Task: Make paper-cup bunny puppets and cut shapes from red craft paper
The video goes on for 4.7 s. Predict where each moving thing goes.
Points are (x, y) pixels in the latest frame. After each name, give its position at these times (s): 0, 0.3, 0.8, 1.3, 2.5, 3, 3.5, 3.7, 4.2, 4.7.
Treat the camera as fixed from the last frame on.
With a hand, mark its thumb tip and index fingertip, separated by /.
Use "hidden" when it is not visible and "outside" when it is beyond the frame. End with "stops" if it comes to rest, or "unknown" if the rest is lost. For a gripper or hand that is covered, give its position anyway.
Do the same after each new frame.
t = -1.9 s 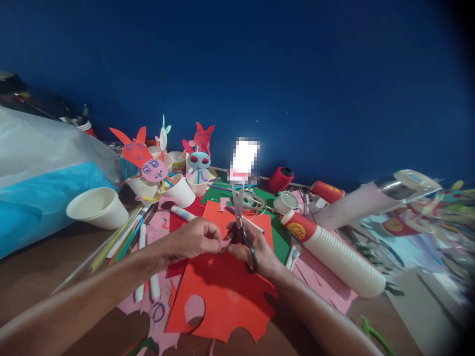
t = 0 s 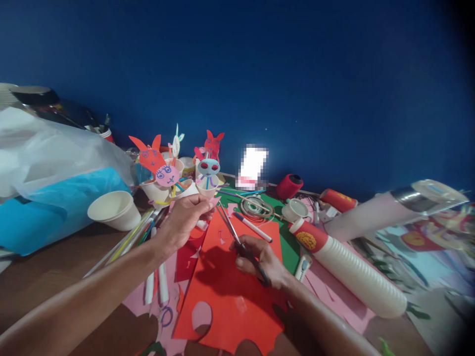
black-handled scissors: (240, 246) (240, 244) (240, 243) (238, 242) (239, 243) (241, 246) (243, 249) (246, 250) (252, 247) (254, 228)
small pink paper circle: (213, 202) (220, 212) (227, 223) (228, 227) (228, 227) (226, 229) (225, 232) (226, 232) (226, 232) (235, 247)
left hand: (214, 203)/(214, 209) (222, 213)/(222, 219) (228, 224)/(231, 226) (227, 227)/(230, 228) (229, 228)/(232, 230) (226, 229)/(230, 230) (223, 232)/(229, 236) (224, 233)/(227, 240) (227, 233)/(229, 239) (236, 246)/(234, 255)
right hand: (235, 264)/(231, 252) (236, 260)/(232, 250) (236, 259)/(232, 248) (234, 260)/(232, 248) (235, 260)/(231, 249) (237, 263)/(233, 252) (239, 264)/(235, 252) (241, 266)/(239, 252) (249, 265)/(247, 249) (242, 250)/(244, 233)

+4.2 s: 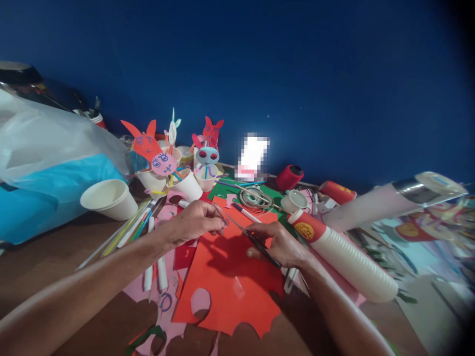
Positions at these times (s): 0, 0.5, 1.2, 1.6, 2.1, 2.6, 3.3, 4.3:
black-handled scissors: (251, 237) (253, 218) (256, 218) (248, 222) (240, 235) (240, 235) (239, 235) (242, 229)
small pink paper circle: (225, 222) (234, 236) (240, 234) (235, 227) (226, 215) (226, 217) (226, 216) (222, 202)
left hand: (225, 223)/(228, 229) (235, 236)/(233, 244) (242, 238)/(239, 244) (233, 227)/(233, 233) (226, 216)/(228, 219) (225, 217)/(228, 219) (225, 218)/(227, 219) (222, 201)/(221, 206)
right hand: (248, 254)/(246, 239) (241, 240)/(244, 223) (242, 237)/(247, 222) (241, 237)/(238, 228) (239, 251)/(232, 242) (239, 252)/(232, 242) (238, 254)/(231, 244) (239, 238)/(236, 239)

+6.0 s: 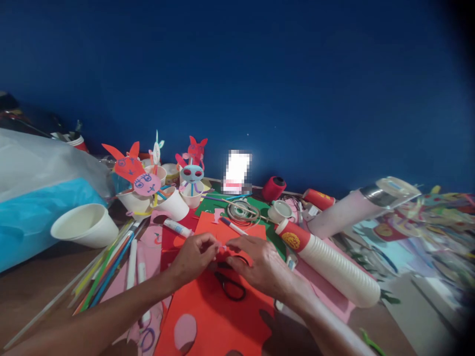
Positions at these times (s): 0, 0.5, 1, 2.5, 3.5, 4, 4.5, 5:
black-handled scissors: (221, 272) (224, 274) (224, 274) (224, 274) (224, 274) (224, 274) (234, 280) (243, 265)
small pink paper circle: hidden hidden hidden (231, 262) (252, 267) (248, 268) (247, 268) hidden
left hand: (220, 243)/(218, 253) (227, 247)/(225, 253) (224, 244)/(222, 247) (207, 255)/(201, 261) unknown

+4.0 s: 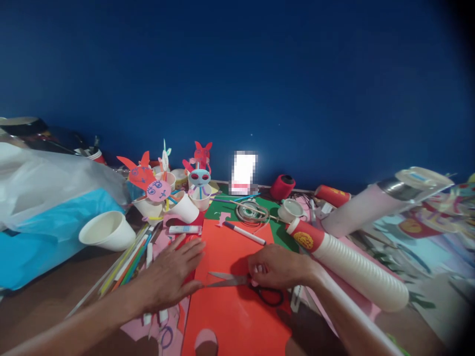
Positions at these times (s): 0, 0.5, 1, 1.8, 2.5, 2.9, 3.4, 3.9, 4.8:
black-handled scissors: (249, 281) (245, 280) (253, 265) (268, 283) (275, 274) (281, 265) stops
small pink paper circle: hidden hidden hidden (230, 249) (222, 243) (225, 246) (217, 245) (209, 244) (209, 244)
small pink paper circle: (259, 268) (257, 268) hidden hidden hidden (230, 248) (228, 250) stops
white marker with blue tip: (246, 233) (246, 233) (246, 233) (246, 233) (246, 233) (246, 233) (246, 233) (246, 233) (238, 226)
left hand: (199, 285)/(208, 256) (187, 282)/(196, 263) (193, 304)/(204, 281) (228, 247)/(228, 254) (222, 243)/(217, 252) (225, 245)/(222, 253) (213, 244)/(211, 253) (210, 241)/(205, 250) (223, 248)/(223, 249)
right hand: (257, 280)/(256, 281) (254, 281)/(254, 283) (263, 262)/(261, 267) (234, 245)/(233, 252) unknown

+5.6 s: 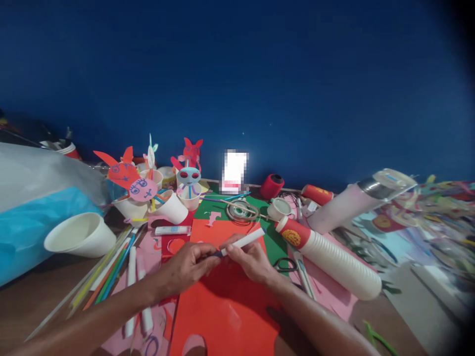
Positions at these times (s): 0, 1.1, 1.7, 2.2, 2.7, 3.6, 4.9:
white marker with blue tip: (242, 242) (241, 239) (239, 242) (240, 240) (237, 241) hidden (231, 247)
blue marker cap: (218, 254) (213, 280) (214, 282) (213, 286) (213, 282) (214, 281) hidden
left hand: (219, 257)/(212, 271) (212, 280)/(218, 276) (215, 286)/(215, 279) (217, 284)/(210, 279) (212, 283)/(219, 280) (213, 282)/(218, 282) (190, 261)/(195, 264)
right hand: (228, 246)/(223, 251) (227, 243)/(228, 244) (226, 241)/(230, 245) stops

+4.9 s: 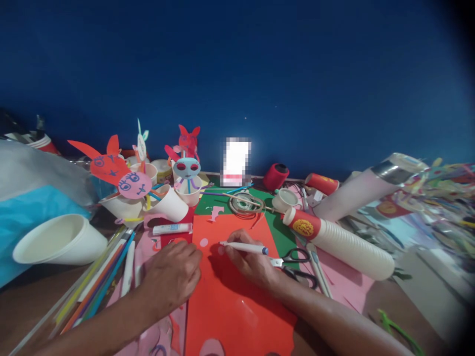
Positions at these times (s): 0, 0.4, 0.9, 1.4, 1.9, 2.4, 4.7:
left hand: (194, 262)/(200, 264) (210, 278)/(222, 269) (217, 285)/(222, 261) (220, 288)/(224, 265) (219, 288)/(223, 266) (220, 287)/(222, 268) (216, 278)/(224, 269)

